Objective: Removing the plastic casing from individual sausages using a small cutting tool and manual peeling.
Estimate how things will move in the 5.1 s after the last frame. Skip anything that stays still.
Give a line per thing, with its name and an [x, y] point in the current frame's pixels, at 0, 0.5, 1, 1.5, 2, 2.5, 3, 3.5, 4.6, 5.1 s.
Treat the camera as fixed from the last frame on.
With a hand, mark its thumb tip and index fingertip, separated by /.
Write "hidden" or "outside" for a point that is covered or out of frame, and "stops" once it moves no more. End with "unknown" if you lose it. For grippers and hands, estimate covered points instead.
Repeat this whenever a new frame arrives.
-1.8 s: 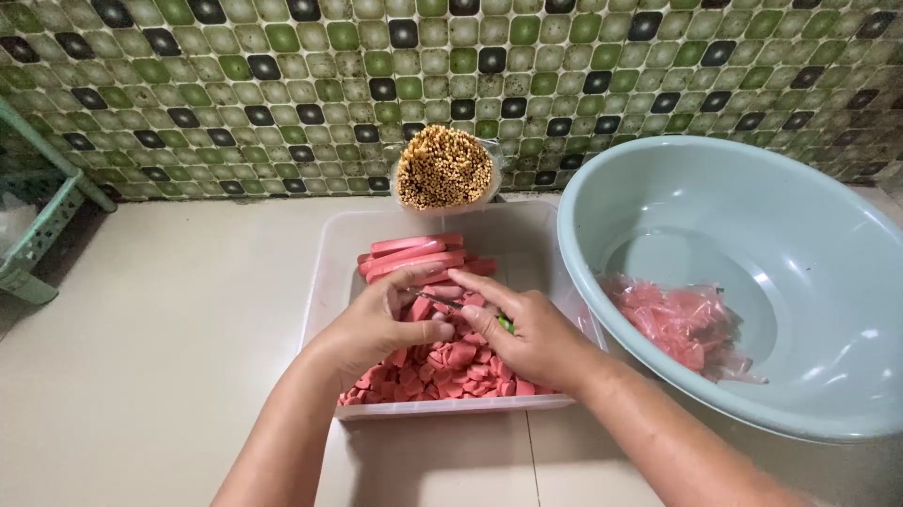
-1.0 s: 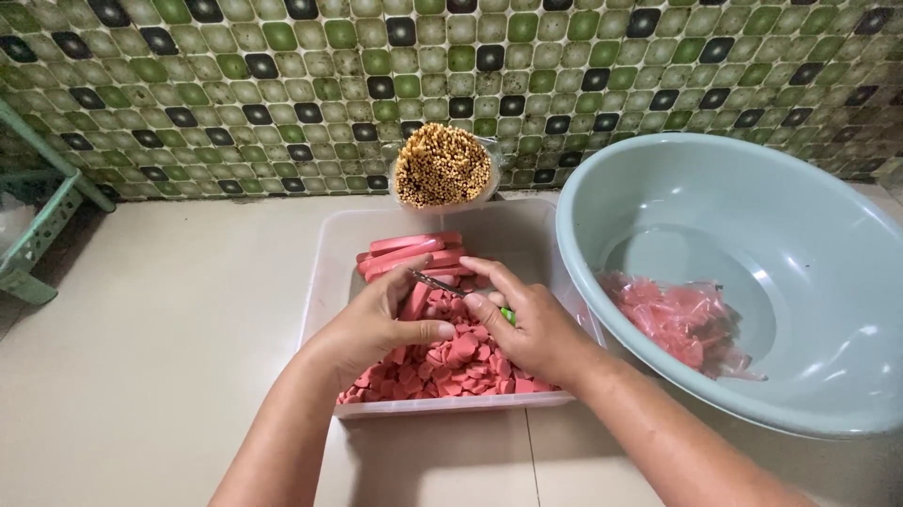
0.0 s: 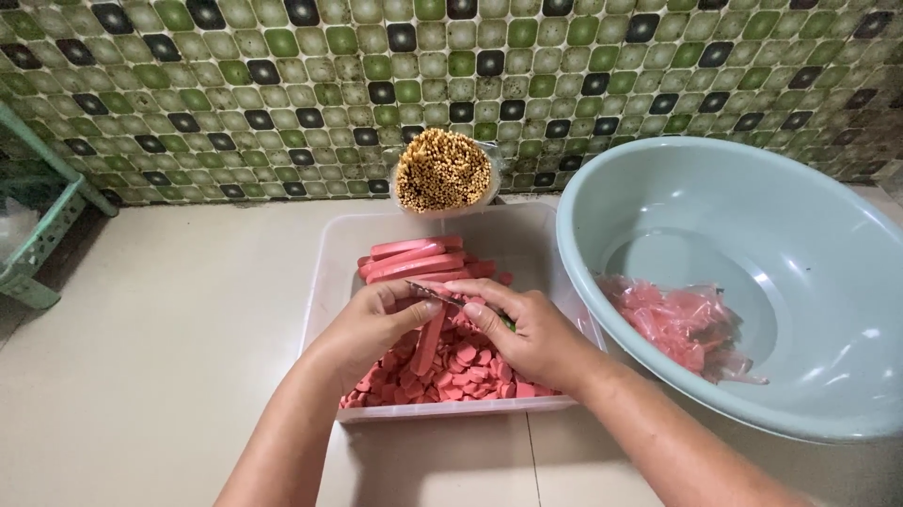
small knife with green handle: [463, 306] [462, 305] [461, 307] [462, 301] [468, 312] [467, 316] [494, 321] [465, 310] [467, 314] [466, 318]
pink peeled sausage: [429, 335] [424, 334] [421, 338] [421, 330] [411, 321] [415, 326] [439, 337] [422, 319] [426, 324] [435, 325]
left hand: [446, 305]/[452, 295] [448, 309]/[449, 299] [451, 316]/[451, 298] [444, 303]/[448, 298] [432, 282]/[435, 275] [424, 301]/[432, 315] [452, 318]/[457, 317] [434, 298]/[433, 298] [432, 301]/[446, 287] [439, 309]/[460, 303]
right hand: [471, 307]/[444, 288] [472, 312]/[450, 285] [469, 315]/[453, 291] [470, 300]/[440, 280] [476, 312]/[456, 323] [467, 308]/[459, 330] [501, 315]/[485, 330] [474, 311]/[459, 324] [471, 319]/[445, 295] [473, 322]/[449, 292]

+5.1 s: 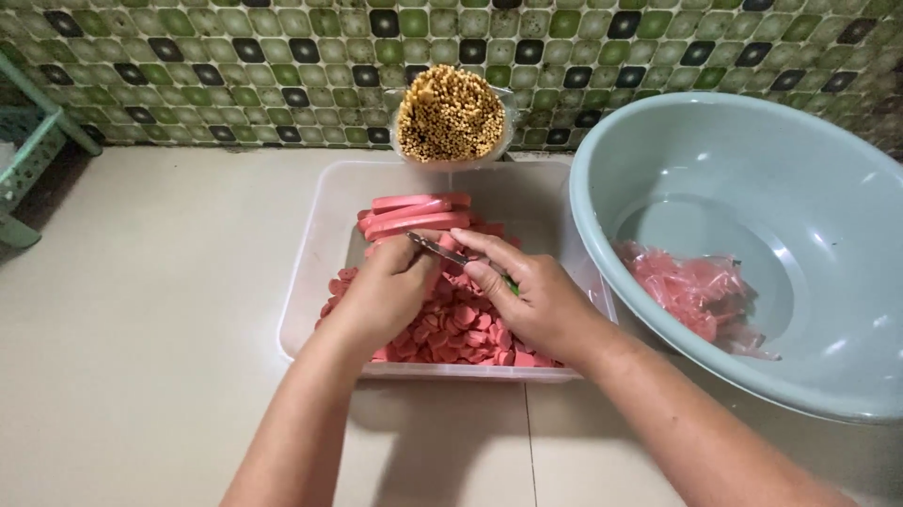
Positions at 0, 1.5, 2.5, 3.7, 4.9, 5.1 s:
left hand: [435, 254]/[459, 251] [443, 263]/[457, 241] [446, 264]/[456, 246] [452, 262]/[463, 241] stops
right hand: [472, 266]/[447, 234] [466, 249]/[437, 225] [469, 253]/[438, 230] [476, 259]/[447, 240] [477, 269]/[462, 243] [479, 265]/[466, 241]

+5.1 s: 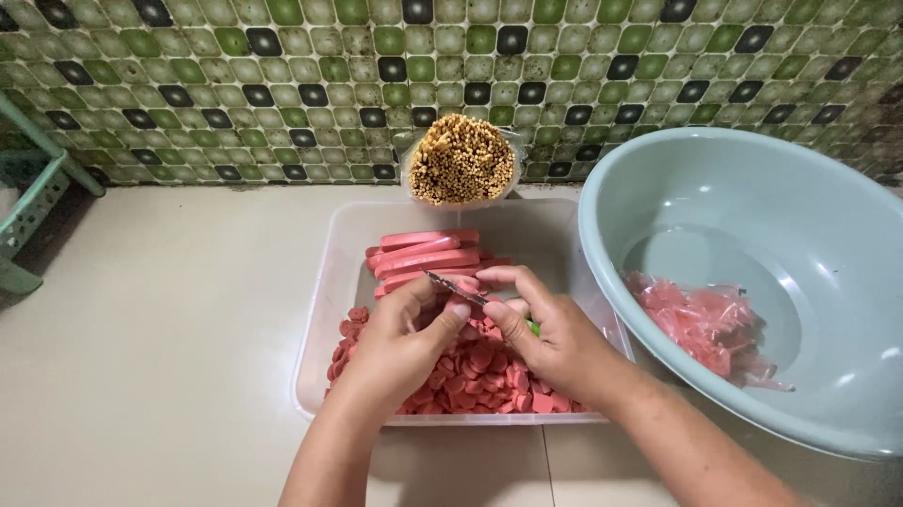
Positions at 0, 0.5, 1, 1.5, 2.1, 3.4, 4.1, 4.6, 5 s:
small knife with green handle: [484, 303] [481, 305] [471, 321] [472, 321] [477, 309] [481, 304] [487, 303] [495, 324] [479, 309]
pink peeled sausage: [453, 310] [449, 312] [424, 306] [424, 298] [442, 328] [442, 329] [442, 324] [432, 307] [440, 320]
left hand: [467, 302]/[477, 282] [472, 307]/[476, 288] [438, 295]/[431, 286] [421, 283]/[431, 284] [457, 300]/[468, 288] [475, 304]/[472, 290] [471, 293]/[472, 282] [462, 296]/[462, 279] [459, 307]/[461, 292]
right hand: [494, 309]/[479, 283] [483, 305]/[459, 278] [483, 316]/[451, 309] [480, 312]/[459, 333] [485, 304]/[457, 277] [490, 298]/[458, 276] [487, 300]/[458, 276] [479, 316]/[466, 360] [476, 314]/[459, 340]

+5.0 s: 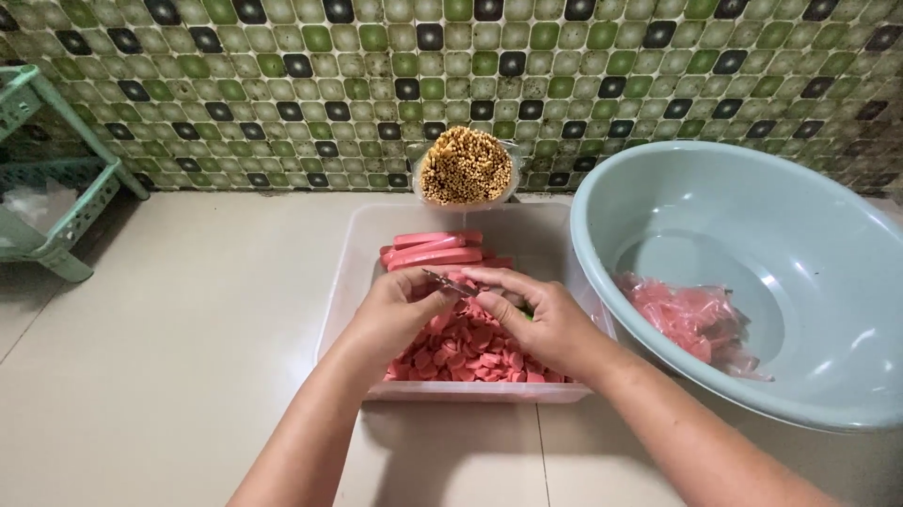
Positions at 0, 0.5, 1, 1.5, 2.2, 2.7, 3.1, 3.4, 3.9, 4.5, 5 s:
small knife with green handle: [477, 294] [481, 292] [479, 296] [479, 297] [480, 298] [475, 299] [468, 313] [467, 319] [478, 300] stops
pink peeled sausage: [443, 308] [446, 303] [447, 306] [447, 306] [448, 313] [434, 309] [429, 302] [440, 288] [440, 313] stops
left hand: [460, 296]/[463, 284] [471, 294]/[469, 281] [472, 300]/[469, 284] [480, 302]/[475, 291] [477, 309]/[474, 295] [443, 287]/[459, 283] [440, 275]/[457, 268] [449, 286]/[450, 266] [452, 300]/[461, 287] [461, 296]/[468, 285] [464, 301]/[468, 292]
right hand: [474, 298]/[459, 322] [478, 295]/[460, 302] [481, 291]/[460, 282] [484, 291]/[459, 275] [485, 301]/[475, 279] [485, 295]/[455, 285] [474, 312]/[442, 297] [474, 322]/[448, 307] [486, 300]/[458, 267] stops

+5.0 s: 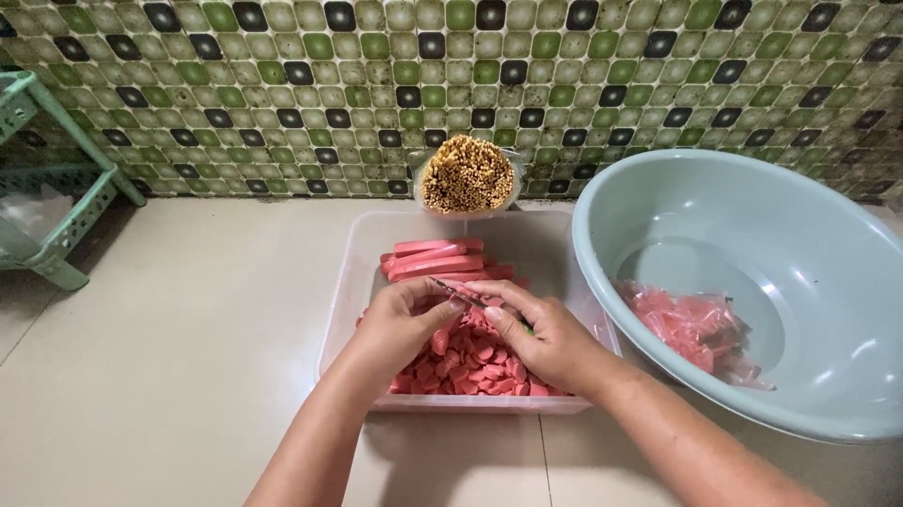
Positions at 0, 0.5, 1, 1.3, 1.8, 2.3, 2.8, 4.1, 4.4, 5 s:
pink peeled sausage: [444, 325] [446, 327] [438, 301] [442, 315] [446, 330] [445, 329] [444, 327] [450, 317] [434, 313] [451, 307]
left hand: [464, 310]/[468, 300] [476, 313]/[475, 301] [450, 292]/[452, 286] [462, 298]/[461, 284] [471, 308]/[473, 288] [476, 304]/[477, 290] [472, 301]/[476, 292] [466, 301]/[473, 297] [442, 286]/[460, 289] [466, 305]/[462, 290]
right hand: [487, 307]/[457, 280] [493, 311]/[469, 284] [491, 307]/[469, 280] [492, 305]/[469, 279] [488, 304]/[458, 283] [487, 303]/[459, 281] [487, 302]/[457, 284] [487, 302]/[464, 264] [486, 310]/[456, 285] [476, 319]/[469, 338]

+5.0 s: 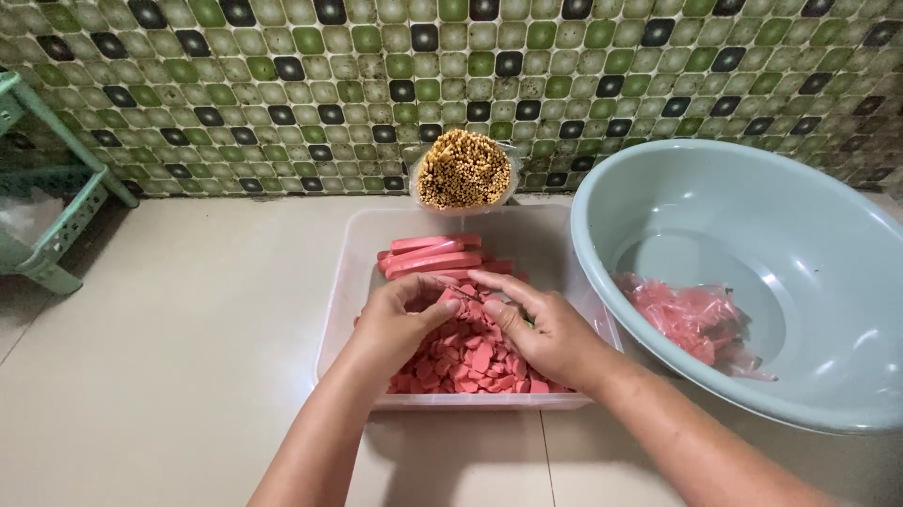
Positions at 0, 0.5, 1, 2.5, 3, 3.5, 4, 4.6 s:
pink peeled sausage: hidden hidden hidden hidden [412, 287] [413, 298] [449, 305] [454, 323]
left hand: [463, 301]/[459, 286] [468, 309]/[459, 290] [476, 307]/[462, 291] [484, 308]/[474, 295] [387, 265]/[413, 292] [414, 276]/[427, 292] [475, 311]/[469, 295] [480, 307]/[470, 290]
right hand: [472, 316]/[466, 335] [484, 305]/[460, 296] [486, 301]/[458, 282] [486, 305]/[467, 274] [489, 308]/[465, 316] [494, 298]/[475, 279] [492, 294]/[465, 276] [484, 303]/[460, 283]

